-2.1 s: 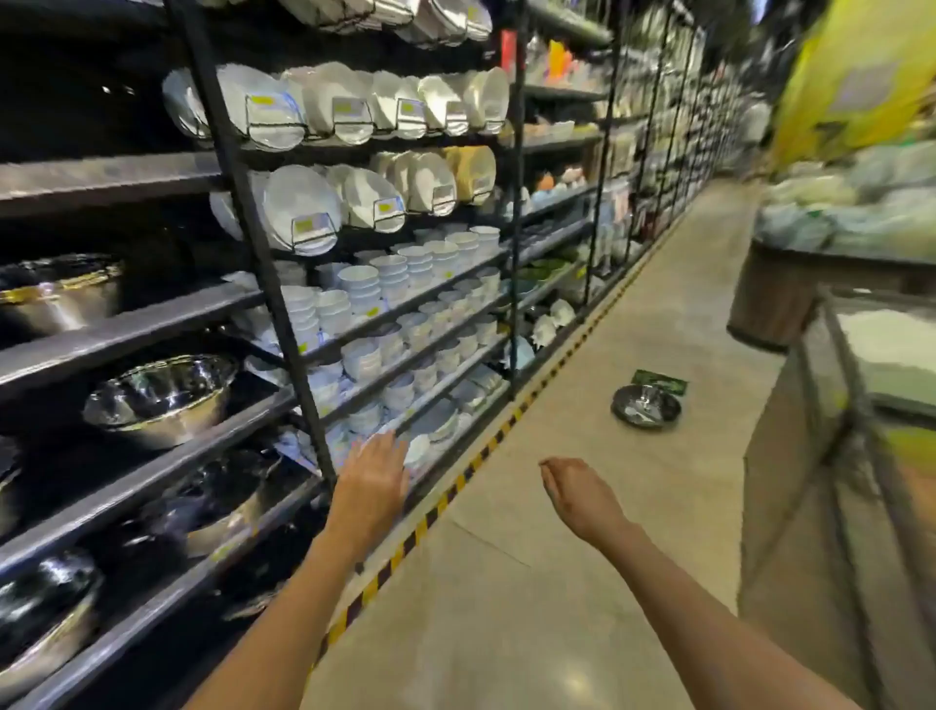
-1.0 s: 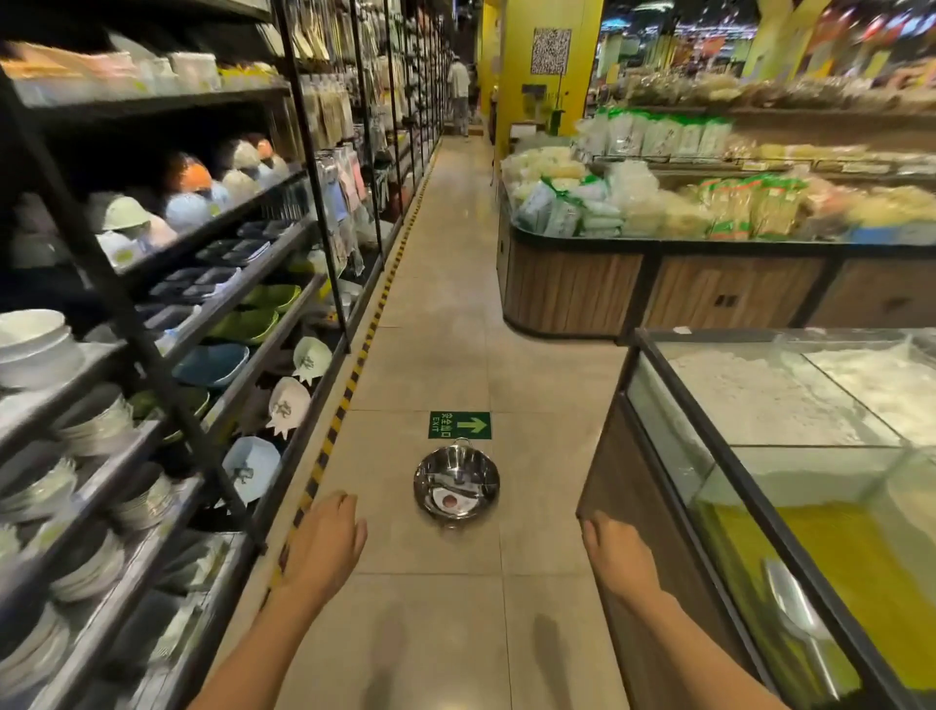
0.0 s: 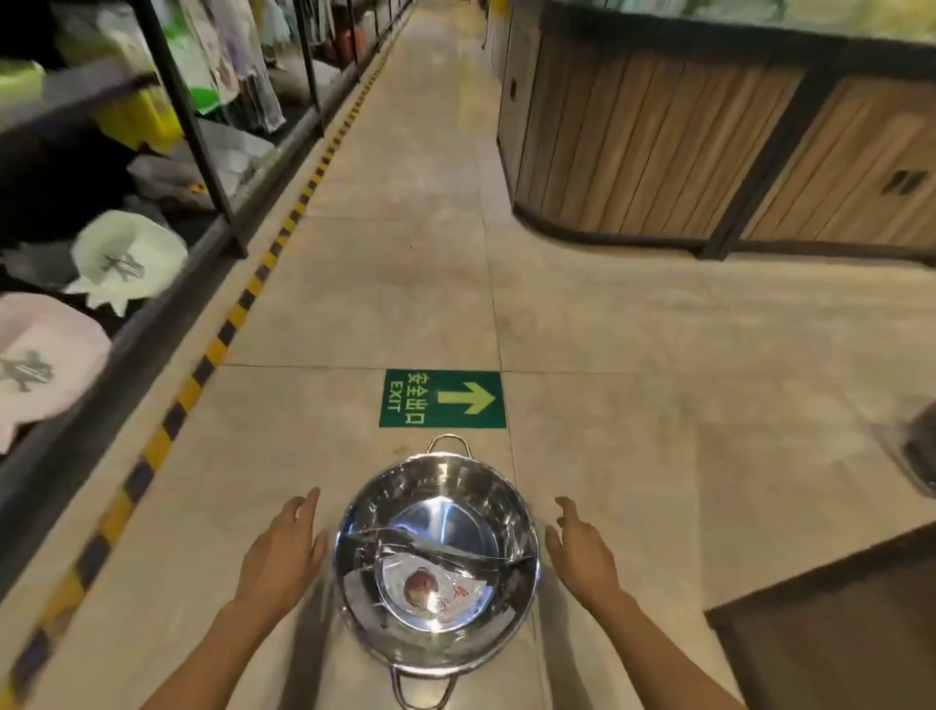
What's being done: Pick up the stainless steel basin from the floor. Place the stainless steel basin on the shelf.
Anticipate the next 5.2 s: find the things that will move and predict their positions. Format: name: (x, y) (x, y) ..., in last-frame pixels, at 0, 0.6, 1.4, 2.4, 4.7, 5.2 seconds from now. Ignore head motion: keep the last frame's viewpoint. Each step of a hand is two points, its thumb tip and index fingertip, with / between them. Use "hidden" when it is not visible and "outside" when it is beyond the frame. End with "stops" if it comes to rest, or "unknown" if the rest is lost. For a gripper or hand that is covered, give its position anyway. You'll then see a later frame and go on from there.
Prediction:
divided stainless steel basin with two handles: (437, 564) (436, 566) (160, 99) hidden hidden hidden
left hand: (325, 529)/(311, 490) (352, 551)/(345, 524) outside unknown
right hand: (550, 525)/(558, 498) (528, 545)/(529, 526) (433, 92)/(450, 95) unknown

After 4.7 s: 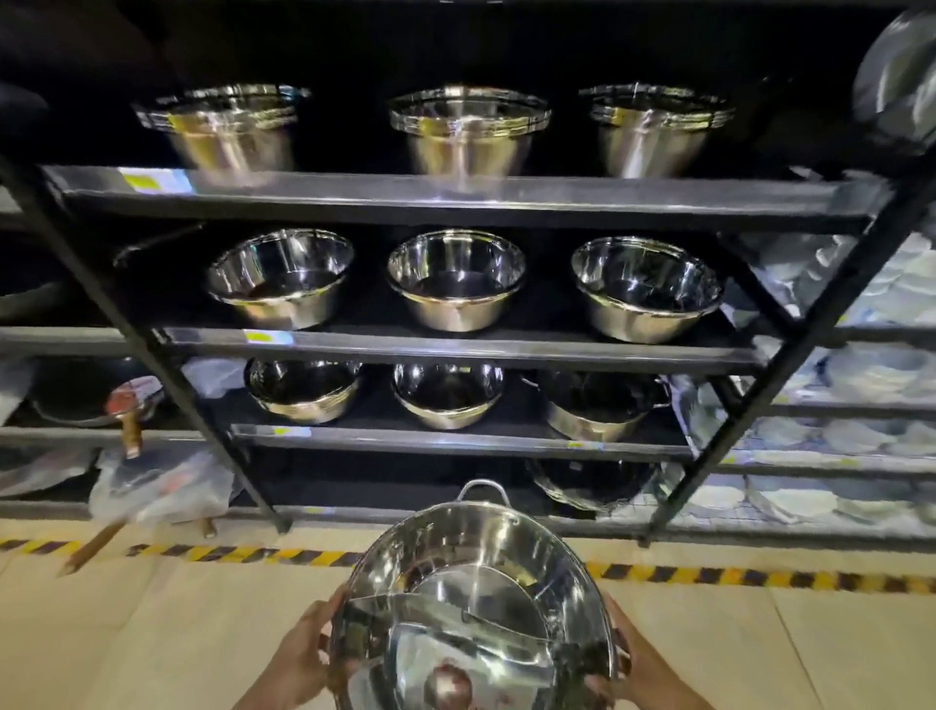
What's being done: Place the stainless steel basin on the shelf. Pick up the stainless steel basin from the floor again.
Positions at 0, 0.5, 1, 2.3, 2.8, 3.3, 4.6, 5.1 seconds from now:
divided stainless steel basin with two handles: (474, 622) (444, 530) (447, 498) (459, 465) (453, 475) stops
left hand: (360, 656)/(358, 577) (373, 571)/(376, 525) (402, 494)/(401, 474) (420, 452)/(422, 443) (387, 467)/(384, 461) (239, 555)/(236, 549) outside outside
right hand: (574, 686)/(594, 592) (486, 589)/(502, 555) (493, 517)/(497, 490) (496, 486)/(512, 462) (488, 490)/(494, 482) (334, 487)/(334, 498) outside outside

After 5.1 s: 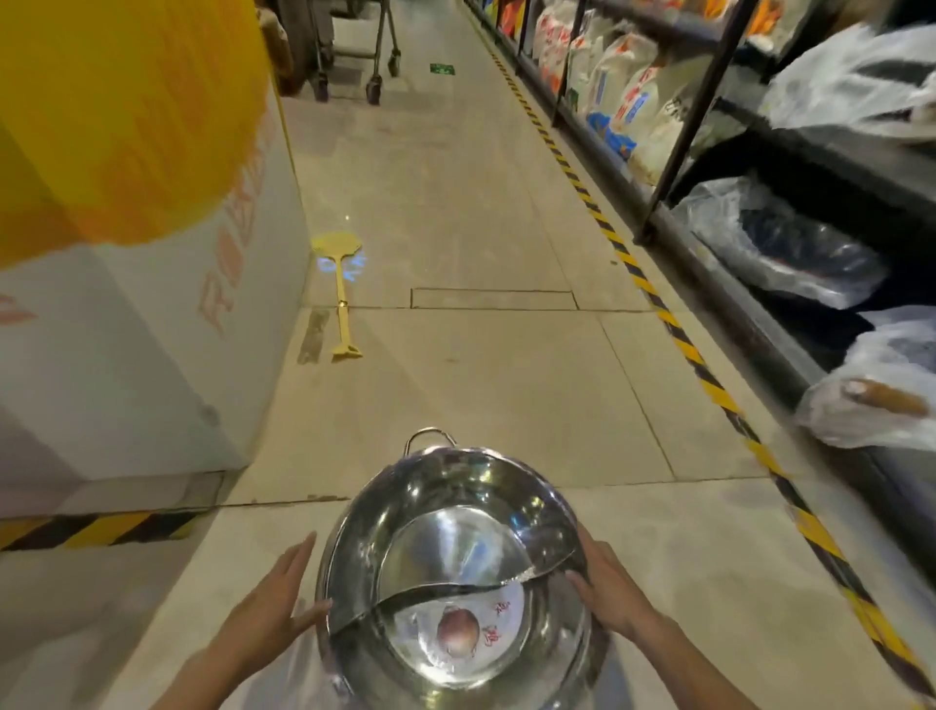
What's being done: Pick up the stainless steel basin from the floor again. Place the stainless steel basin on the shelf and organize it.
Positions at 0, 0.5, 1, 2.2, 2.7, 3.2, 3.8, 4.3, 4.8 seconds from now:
divided stainless steel basin with two handles: (456, 586) (458, 593) (497, 573) hidden hidden hidden outside outside outside
left hand: (338, 597)/(310, 525) (349, 583)/(329, 521) (346, 541)/(343, 454) unknown
right hand: (564, 572)/(570, 509) (581, 568)/(584, 510) (680, 573)/(674, 487) unknown

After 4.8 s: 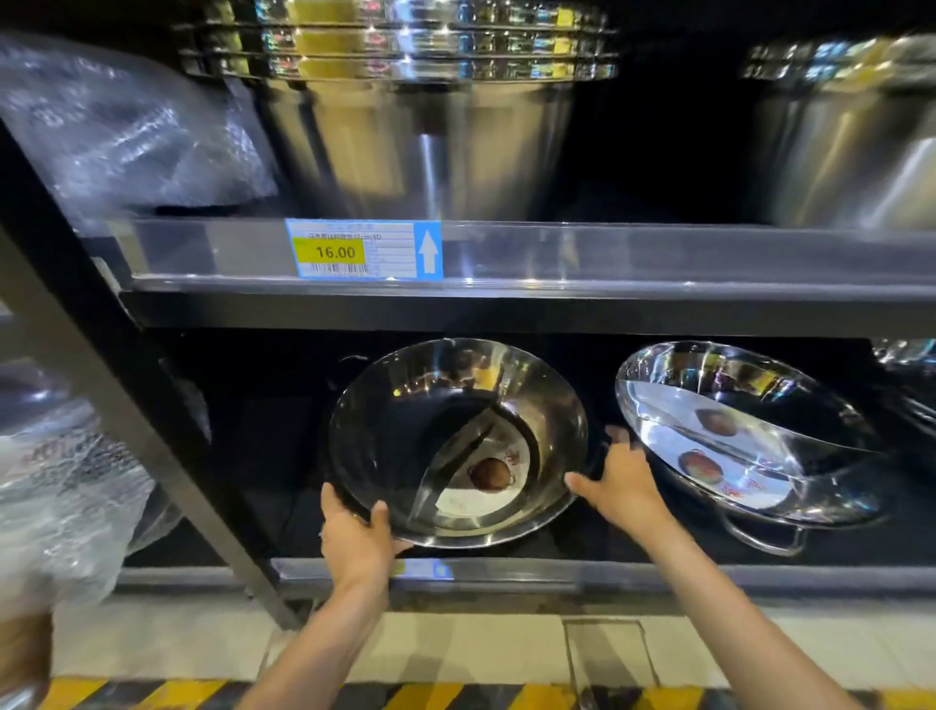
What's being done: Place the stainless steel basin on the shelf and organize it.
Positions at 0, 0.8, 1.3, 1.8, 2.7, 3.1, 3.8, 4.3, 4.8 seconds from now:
divided stainless steel basin with two handles: (746, 435) (746, 435) (746, 435) (746, 435) (788, 439) (772, 437) (776, 443) (780, 446) (790, 444)
divided stainless steel basin with two handles: (458, 442) (446, 431) (441, 427) (430, 428) stops
left hand: (379, 508)/(341, 487) (374, 479)/(310, 429) (376, 490)/(315, 434) (623, 478)/(602, 439) (746, 485)/(682, 457) (778, 511)/(690, 458) (678, 472)/(611, 437) (658, 469)/(652, 466) (659, 457)/(633, 443)
right hand: (563, 480)/(604, 432) (529, 475)/(575, 426) (534, 474)/(571, 416) (831, 488)/(828, 461) (870, 500)/(871, 432) (875, 459)/(885, 433) (886, 481)/(879, 434) (888, 493)/(889, 446) (906, 490)/(921, 450)

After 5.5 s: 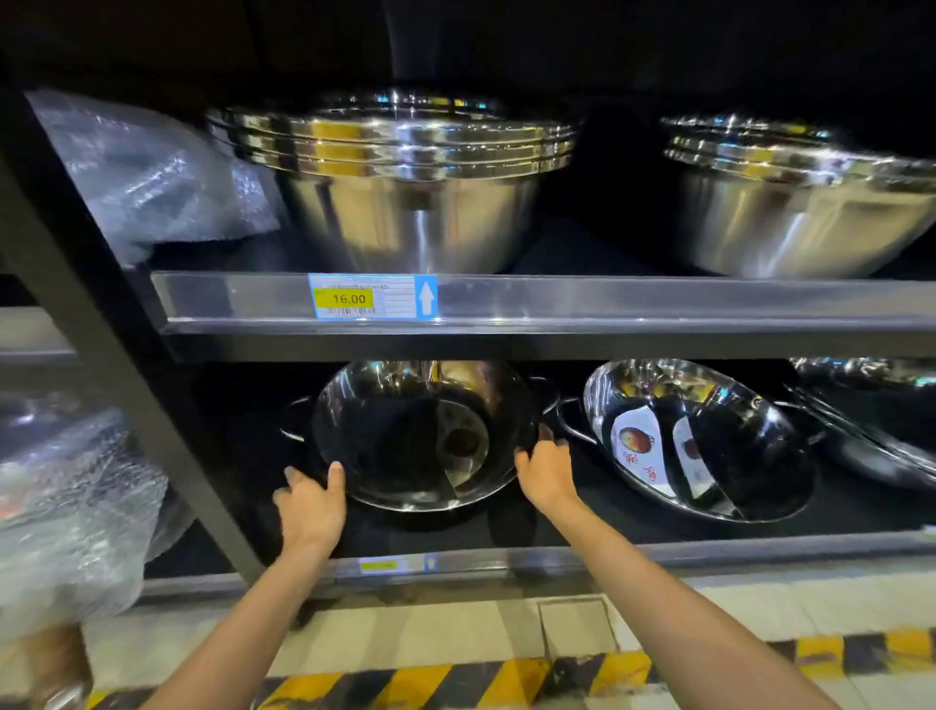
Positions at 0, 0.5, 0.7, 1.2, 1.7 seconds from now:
left hand: (334, 469)/(285, 470) (328, 477)/(303, 460) (322, 476)/(297, 455) (312, 484)/(288, 461) (312, 482)/(289, 460)
right hand: (524, 450)/(538, 433) (523, 461)/(524, 451) (518, 463)/(518, 475) (514, 469)/(526, 455) (515, 468)/(528, 456)

